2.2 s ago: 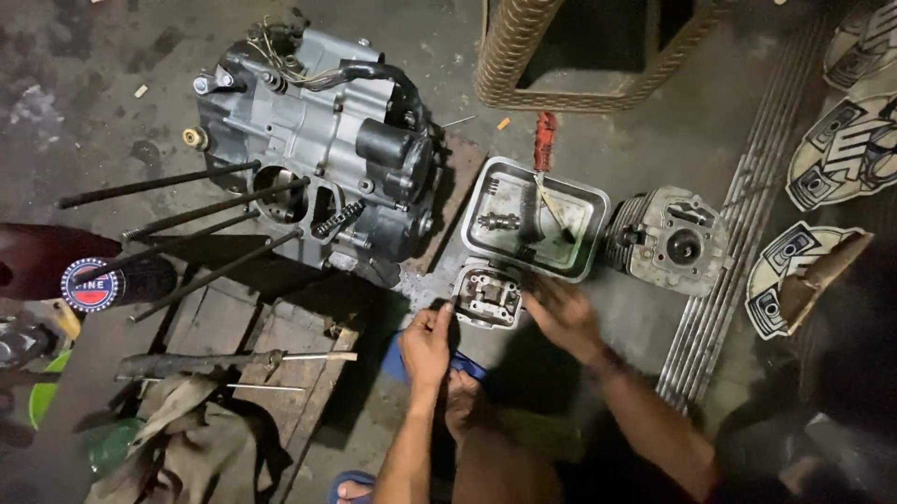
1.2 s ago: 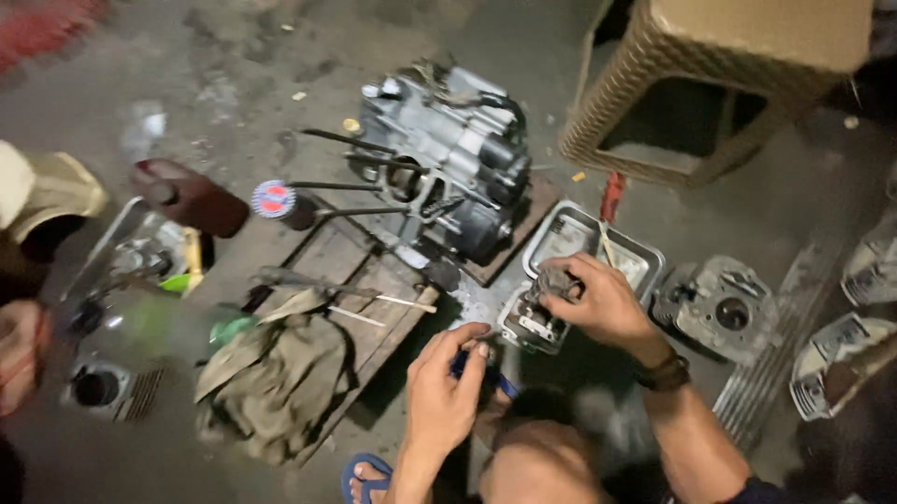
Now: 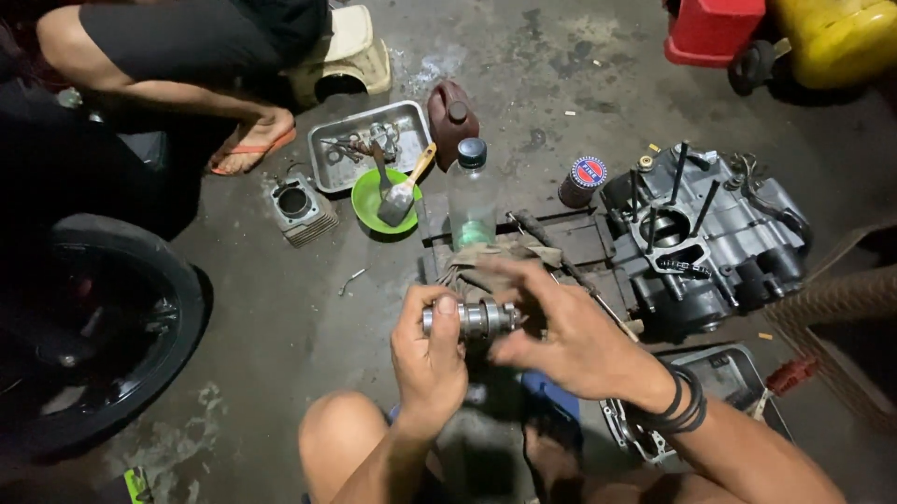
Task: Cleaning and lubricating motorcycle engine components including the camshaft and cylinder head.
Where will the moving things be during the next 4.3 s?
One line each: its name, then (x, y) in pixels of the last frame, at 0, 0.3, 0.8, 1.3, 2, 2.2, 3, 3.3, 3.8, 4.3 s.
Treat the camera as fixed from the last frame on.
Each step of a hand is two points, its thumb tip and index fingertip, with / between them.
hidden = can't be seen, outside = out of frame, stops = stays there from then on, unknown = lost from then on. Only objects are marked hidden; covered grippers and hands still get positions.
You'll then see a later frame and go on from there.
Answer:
steel camshaft with bearings: (472, 319) (476, 321) (475, 320) (476, 319) (484, 324) (483, 326) (484, 324) (484, 325) stops
left hand: (446, 306)/(457, 308) (453, 309)/(462, 309) (454, 309)/(463, 306) (449, 305)/(468, 304) (459, 309)/(477, 308) (463, 311)/(479, 310) (460, 308)/(480, 314) (459, 307)/(475, 311) (474, 309)/(489, 315) (472, 307)/(486, 312)
right hand: (490, 369)/(486, 267) (500, 368)/(491, 269) (505, 339)/(492, 297) (506, 362)/(493, 286) (506, 333)/(497, 299) (511, 348)/(506, 304) (504, 342)/(502, 311) (500, 349)/(497, 310) (515, 320)/(501, 274) (505, 361)/(499, 284)

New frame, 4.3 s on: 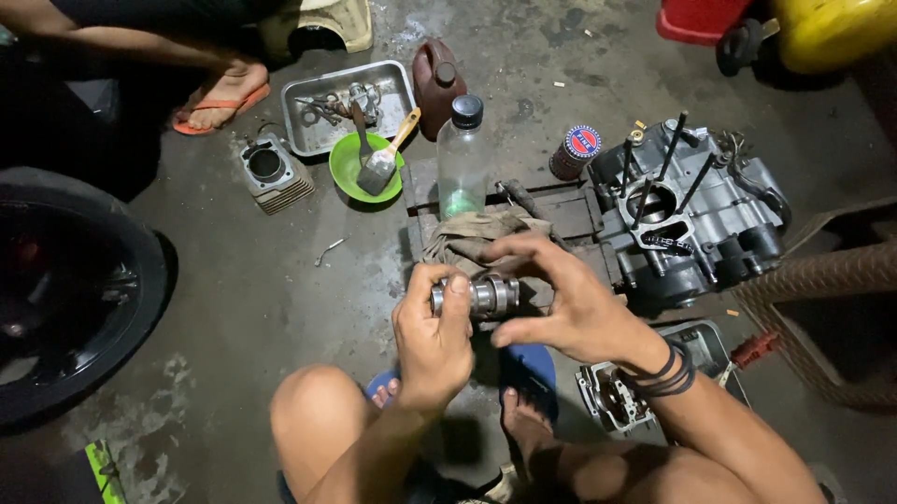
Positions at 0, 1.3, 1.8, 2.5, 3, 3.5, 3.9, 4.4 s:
right hand: (491, 334)/(486, 254) (494, 310)/(489, 216) (495, 326)/(480, 229) (512, 296)/(486, 229) (514, 283)/(485, 220) (512, 274)/(510, 198) (510, 313)/(523, 192) (501, 321)/(494, 257)

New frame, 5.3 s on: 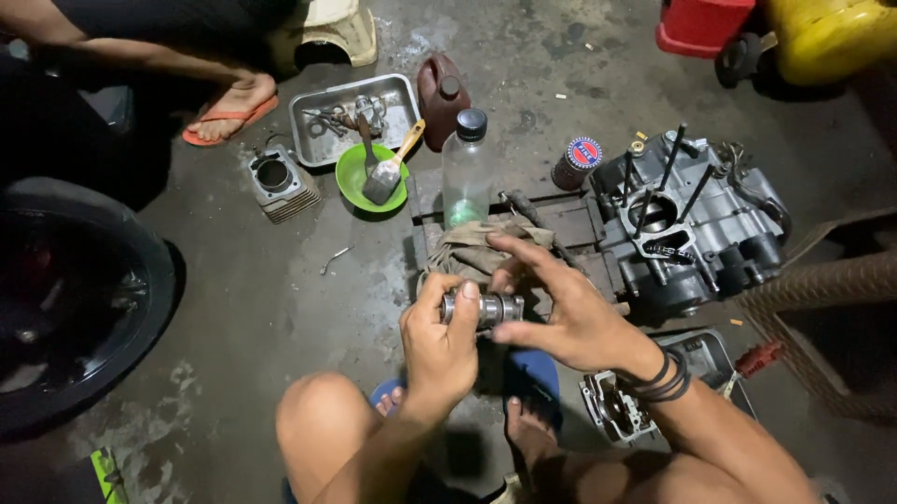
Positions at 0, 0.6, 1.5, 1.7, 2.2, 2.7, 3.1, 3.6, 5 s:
right hand: (498, 328)/(494, 233) (499, 325)/(485, 242) (497, 322)/(477, 241) (495, 334)/(482, 249) (496, 324)/(491, 285) (498, 322)/(491, 287) (499, 314)/(494, 300) (498, 330)/(479, 279) (507, 332)/(495, 287)

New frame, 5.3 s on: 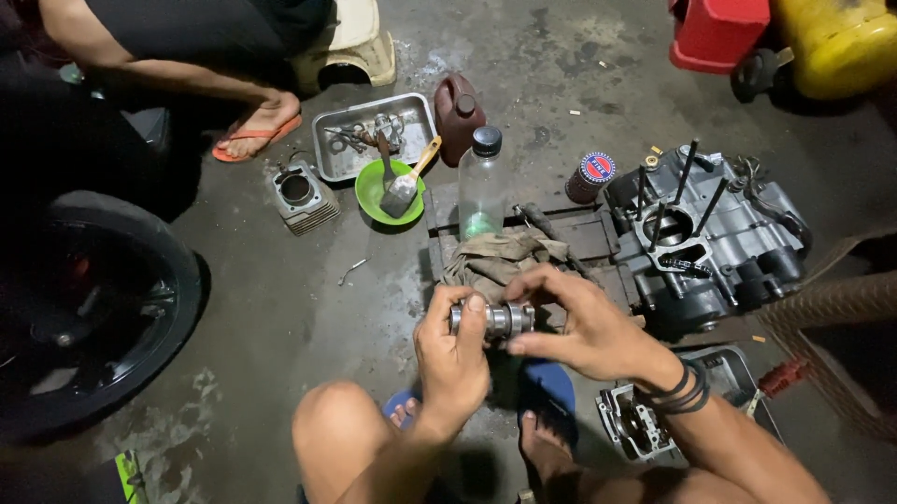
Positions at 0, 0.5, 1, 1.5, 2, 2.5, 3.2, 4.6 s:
left hand: (477, 305)/(480, 303) (481, 307)/(483, 305) (478, 304)/(481, 302) (481, 304)/(483, 301) (483, 305)/(486, 304) (484, 306)/(487, 303) (481, 306)/(485, 305) (494, 314)/(492, 311)
right hand: (519, 343)/(509, 301) (525, 327)/(505, 297) (514, 356)/(508, 294) (515, 355)/(510, 289) (519, 346)/(515, 304) (517, 361)/(507, 284) (521, 330)/(520, 317) (537, 301)/(511, 301)

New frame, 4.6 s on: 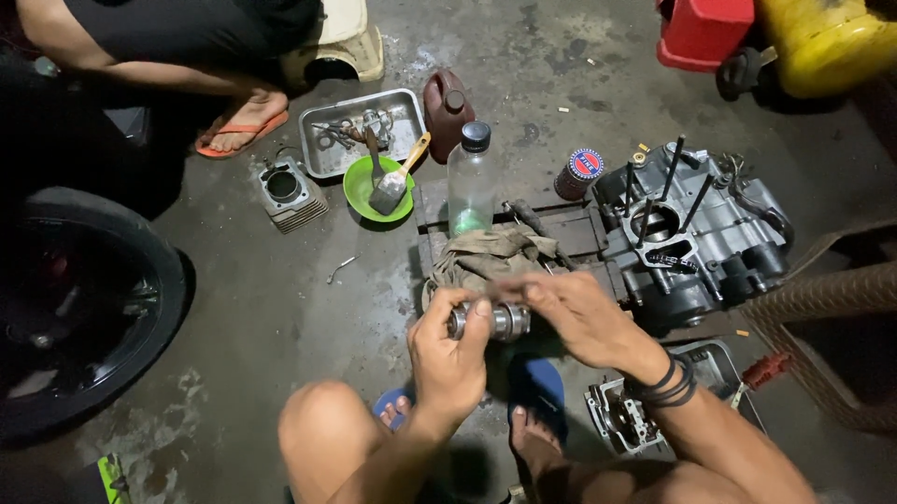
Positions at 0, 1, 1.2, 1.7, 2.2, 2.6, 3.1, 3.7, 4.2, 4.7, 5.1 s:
steel camshaft with bearings: (491, 321) (491, 332) (499, 339) (498, 344) (485, 321) (481, 316) (477, 313) (474, 306) (473, 319) (478, 332) (486, 333)
left hand: (483, 308)/(482, 305) (498, 320)/(487, 313) (507, 327)/(490, 323) (508, 327)/(494, 331) (479, 308)/(472, 304) (475, 304)/(469, 300) (463, 291)/(471, 295) (437, 284)/(465, 289) (436, 292)/(465, 295) (445, 294)/(472, 302) (452, 297)/(480, 307)
right hand: (525, 295)/(500, 295) (520, 344)/(493, 311) (531, 337)/(505, 332) (530, 337)/(508, 338) (518, 345)/(492, 284) (508, 336)/(492, 294) (505, 336)/(492, 288) (499, 342)/(486, 286) (498, 345)/(483, 293) (500, 349)/(480, 307) (497, 363)/(500, 307)

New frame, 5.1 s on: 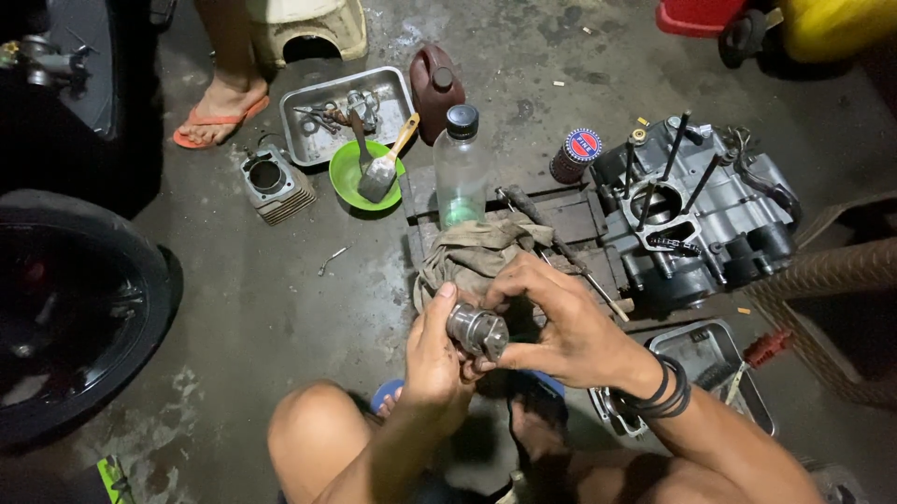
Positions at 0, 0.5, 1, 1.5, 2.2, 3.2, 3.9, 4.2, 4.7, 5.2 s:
steel camshaft with bearings: (476, 329) (483, 325) (474, 319) (474, 318) (481, 310) (494, 300) (499, 302) (499, 295) (495, 291) (501, 296)
left hand: (440, 291)/(471, 301) (444, 300)/(472, 304) (465, 324)/(465, 299) (452, 311)/(465, 313) (454, 342)/(443, 255) (473, 335)/(462, 260) (451, 300)/(476, 291) (478, 346)/(448, 246) (453, 313)/(457, 271) (467, 324)/(463, 280)
right hand: (488, 362)/(490, 304) (491, 355)/(506, 298) (500, 345)/(500, 277) (496, 345)/(492, 295) (502, 338)/(503, 288) (519, 329)/(518, 278) (521, 332)/(521, 279) (522, 326)/(523, 271) (519, 328)/(521, 266) (534, 298)/(530, 288)

